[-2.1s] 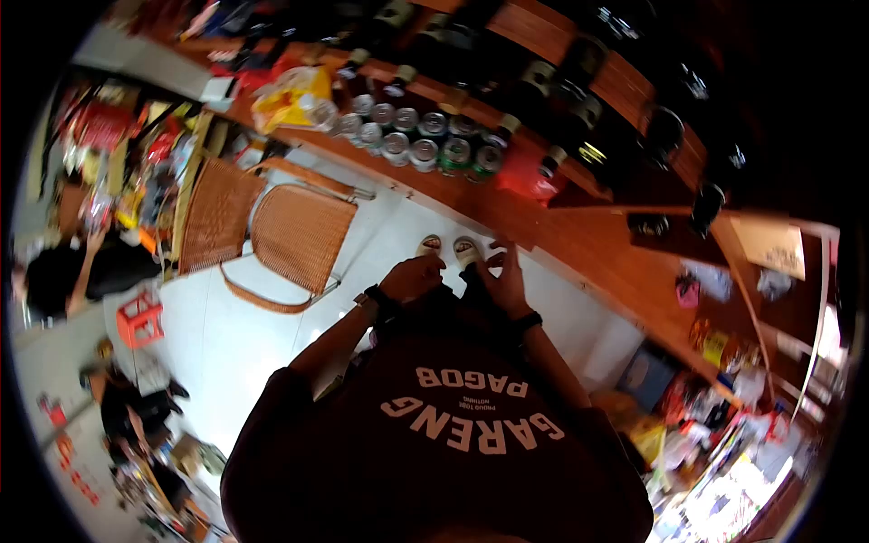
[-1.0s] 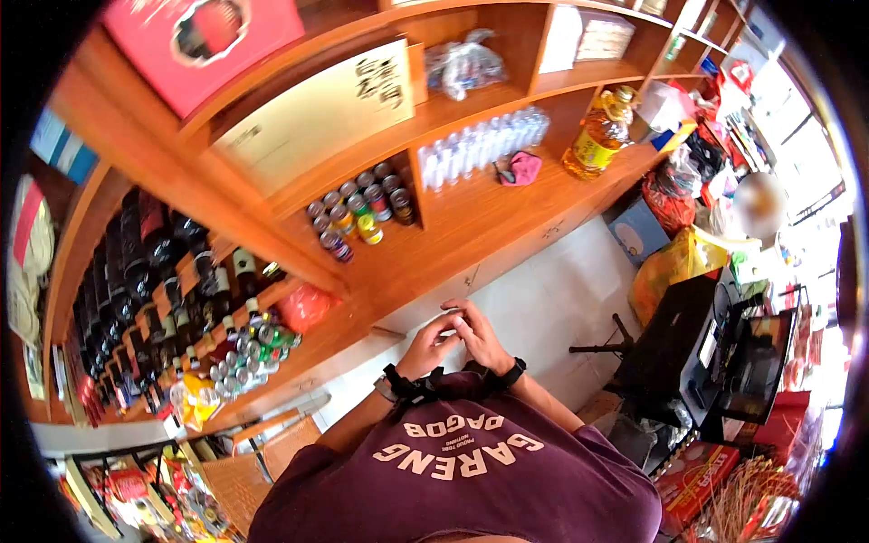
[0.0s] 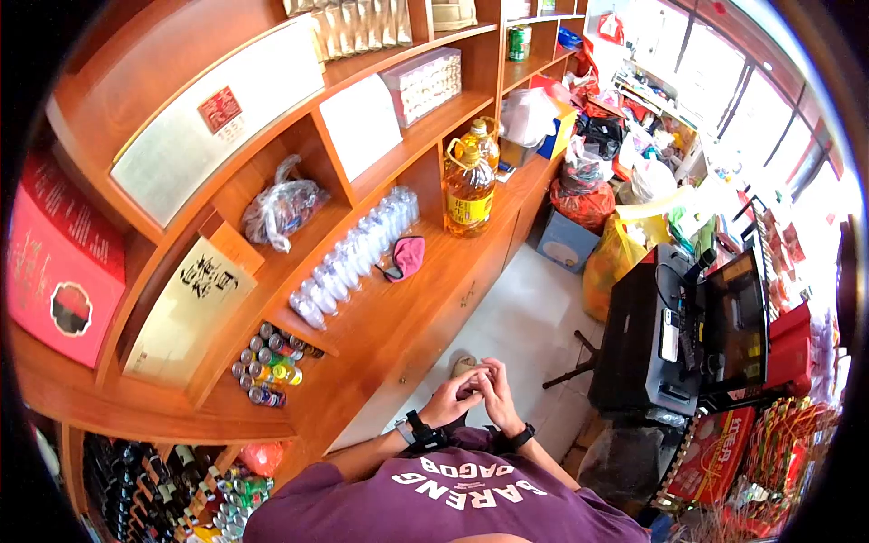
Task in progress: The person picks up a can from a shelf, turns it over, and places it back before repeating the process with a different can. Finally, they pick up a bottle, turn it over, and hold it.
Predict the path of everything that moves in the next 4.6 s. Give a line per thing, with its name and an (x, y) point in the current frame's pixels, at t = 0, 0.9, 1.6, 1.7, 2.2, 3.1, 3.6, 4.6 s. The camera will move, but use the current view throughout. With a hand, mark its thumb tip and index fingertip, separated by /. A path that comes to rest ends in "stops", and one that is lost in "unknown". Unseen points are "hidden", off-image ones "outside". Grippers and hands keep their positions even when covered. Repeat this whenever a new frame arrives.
left hand: (482, 391)/(485, 367) (493, 281)/(492, 262) (529, 242)/(533, 225) (542, 231)/(543, 217) (579, 193)/(571, 180) (576, 151)/(575, 148) (551, 128)/(549, 126) (552, 124)/(547, 123)
right hand: (481, 372)/(481, 359) (500, 275)/(500, 271) (543, 241)/(543, 243) (547, 233)/(545, 236) (582, 193)/(577, 195) (579, 155)/(578, 154) (563, 87)/(561, 81) (516, 46)/(520, 37)

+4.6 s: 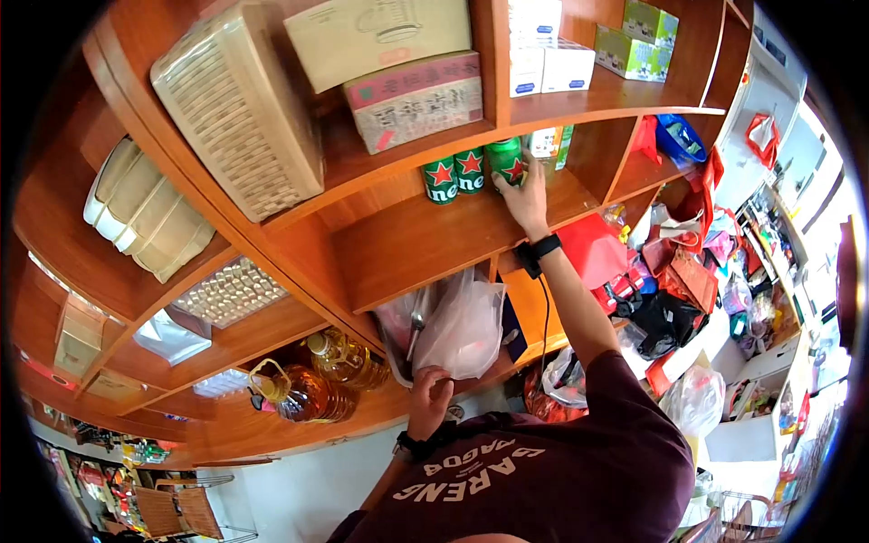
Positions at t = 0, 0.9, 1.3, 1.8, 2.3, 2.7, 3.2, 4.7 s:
green Heineken beer can: (508, 162) (498, 331) (402, 442) (313, 468) (282, 507) (273, 522) (250, 516) (199, 501)
left hand: (451, 380)/(448, 372) (451, 429)/(436, 414) (425, 454)/(387, 425) (327, 480)/(300, 457) (290, 510)/(270, 497) (278, 520)/(264, 515) (251, 511)/(243, 508) (192, 493)/(194, 496)
right hand: (496, 171)/(523, 144) (492, 368)/(482, 322) (419, 459)/(399, 427) (331, 492)/(307, 463) (297, 525)/(275, 503) (286, 532)/(271, 518) (262, 522)/(244, 509) (207, 504)/(198, 497)

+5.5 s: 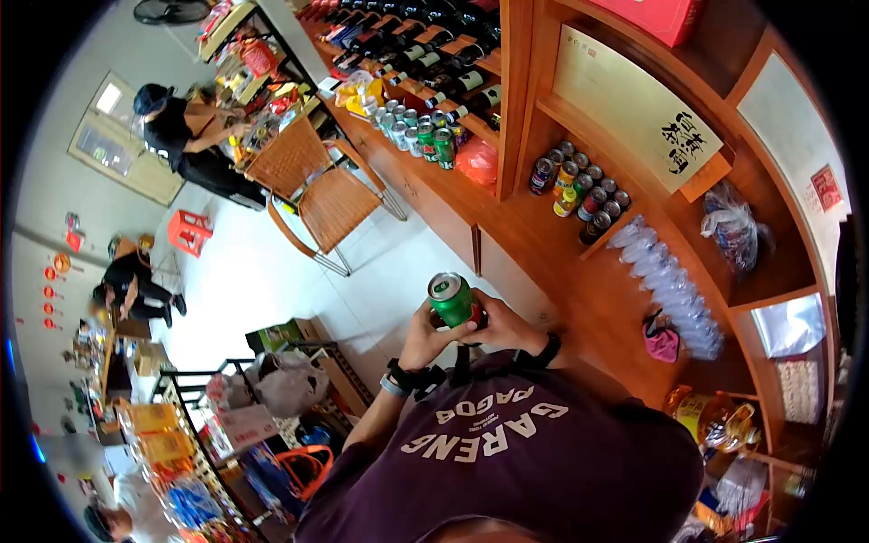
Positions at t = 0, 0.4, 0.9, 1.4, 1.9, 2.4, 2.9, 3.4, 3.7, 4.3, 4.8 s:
green Heineken beer can: (451, 300) (409, 302) (368, 249) (417, 170) (447, 161) (450, 166) (456, 158) stops
left hand: (472, 322)/(459, 293) (430, 319)/(417, 298) (389, 257)/(375, 253) (429, 182)/(418, 163) (453, 177)/(454, 155) (449, 175)/(448, 161) (447, 170)/(454, 167) (446, 193)/(453, 178) (430, 192)/(437, 180) (418, 219)/(433, 214) (484, 253)/(507, 235)
right hand: (459, 336)/(458, 296) (423, 338)/(417, 301) (387, 272)/(378, 241) (421, 187)/(420, 160) (443, 173)/(459, 156) (443, 178)/(464, 163) (452, 170)/(476, 163) (449, 172)/(475, 163) (448, 194)/(470, 187) (438, 224)/(438, 231) (495, 276)/(496, 277)

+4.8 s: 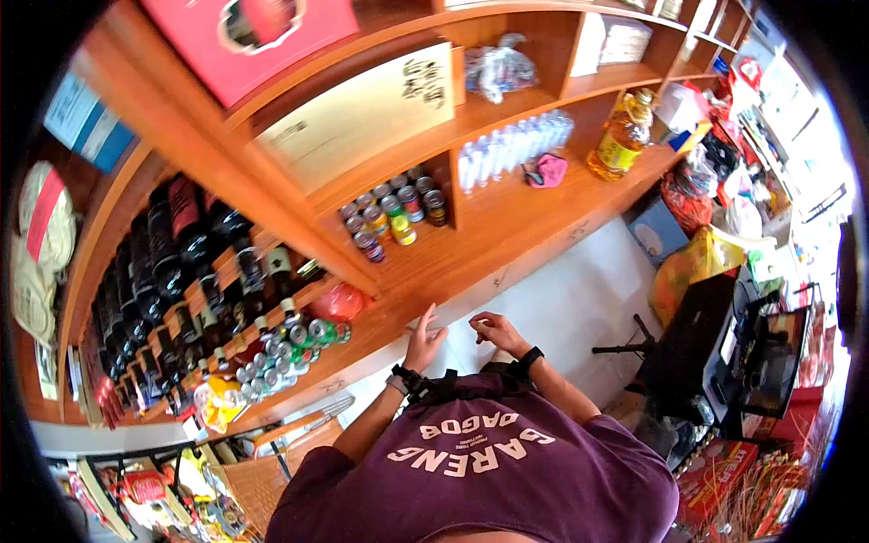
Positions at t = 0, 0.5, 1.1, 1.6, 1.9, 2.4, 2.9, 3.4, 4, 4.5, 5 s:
left hand: (445, 327)/(430, 300) (551, 314)/(549, 298) (596, 294)/(598, 291) (631, 247)/(629, 249) (636, 226)/(633, 229) (643, 220)/(640, 224) (660, 198)/(657, 201) (697, 197)/(694, 197) (699, 200)/(696, 192) (701, 157)/(699, 155) (715, 105)/(714, 104)
right hand: (472, 321)/(470, 320) (539, 319)/(537, 308) (588, 300)/(585, 300) (631, 251)/(629, 253) (636, 231)/(635, 234) (643, 223)/(644, 225) (660, 204)/(658, 201) (696, 200)/(695, 198) (697, 194)/(695, 194) (701, 156)/(700, 155) (716, 109)/(714, 110)

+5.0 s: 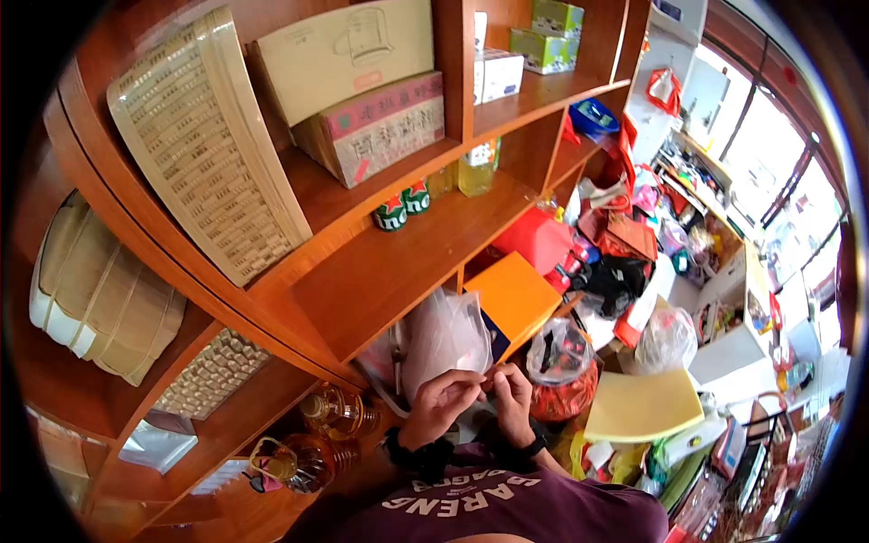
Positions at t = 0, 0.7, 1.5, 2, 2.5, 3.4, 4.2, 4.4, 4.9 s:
green Heineken beer can: (390, 213) (390, 213) (385, 205) (393, 221) (462, 325) (468, 410) (383, 526) outside outside
left hand: (472, 385)/(479, 373) (404, 221)/(369, 211) (401, 192)/(365, 185) (405, 216)/(384, 211) (448, 327)/(450, 317) (460, 417)/(457, 406) (375, 539)/(366, 524) outside outside
right hand: (495, 370)/(488, 376) (492, 343)/(488, 350) (515, 353)/(510, 359) (523, 344)/(519, 348) (525, 328)/(507, 323) (492, 415)/(458, 401) (399, 533)/(377, 525) outside outside

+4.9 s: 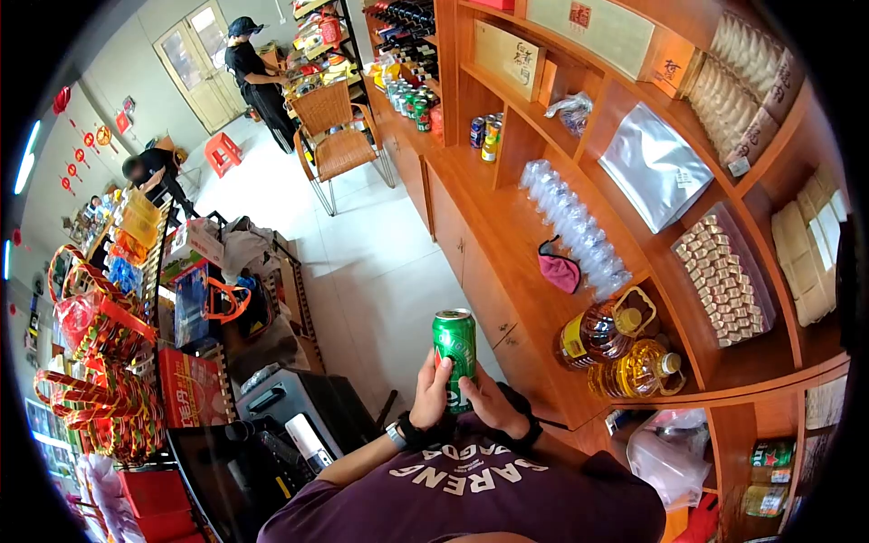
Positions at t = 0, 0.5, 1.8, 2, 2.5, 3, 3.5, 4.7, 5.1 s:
green Heineken beer can: (455, 357) (438, 297) (391, 193) (376, 181) (340, 147) (341, 129) (368, 108) (429, 127) (430, 122)
left hand: (446, 354)/(454, 338) (431, 296)/(437, 282) (404, 187)/(393, 175) (386, 179)/(380, 168) (346, 148)/(345, 142) (347, 129)/(346, 123) (372, 109)/(372, 105) (406, 114)/(422, 102) (404, 114)/(421, 103)
right hand: (461, 376)/(453, 357) (443, 315)/(436, 295) (396, 207)/(393, 190) (381, 194)/(380, 175) (342, 156)/(349, 141) (342, 139)/(351, 123) (367, 114)/(377, 104) (421, 125)/(446, 125) (423, 122)/(442, 121)

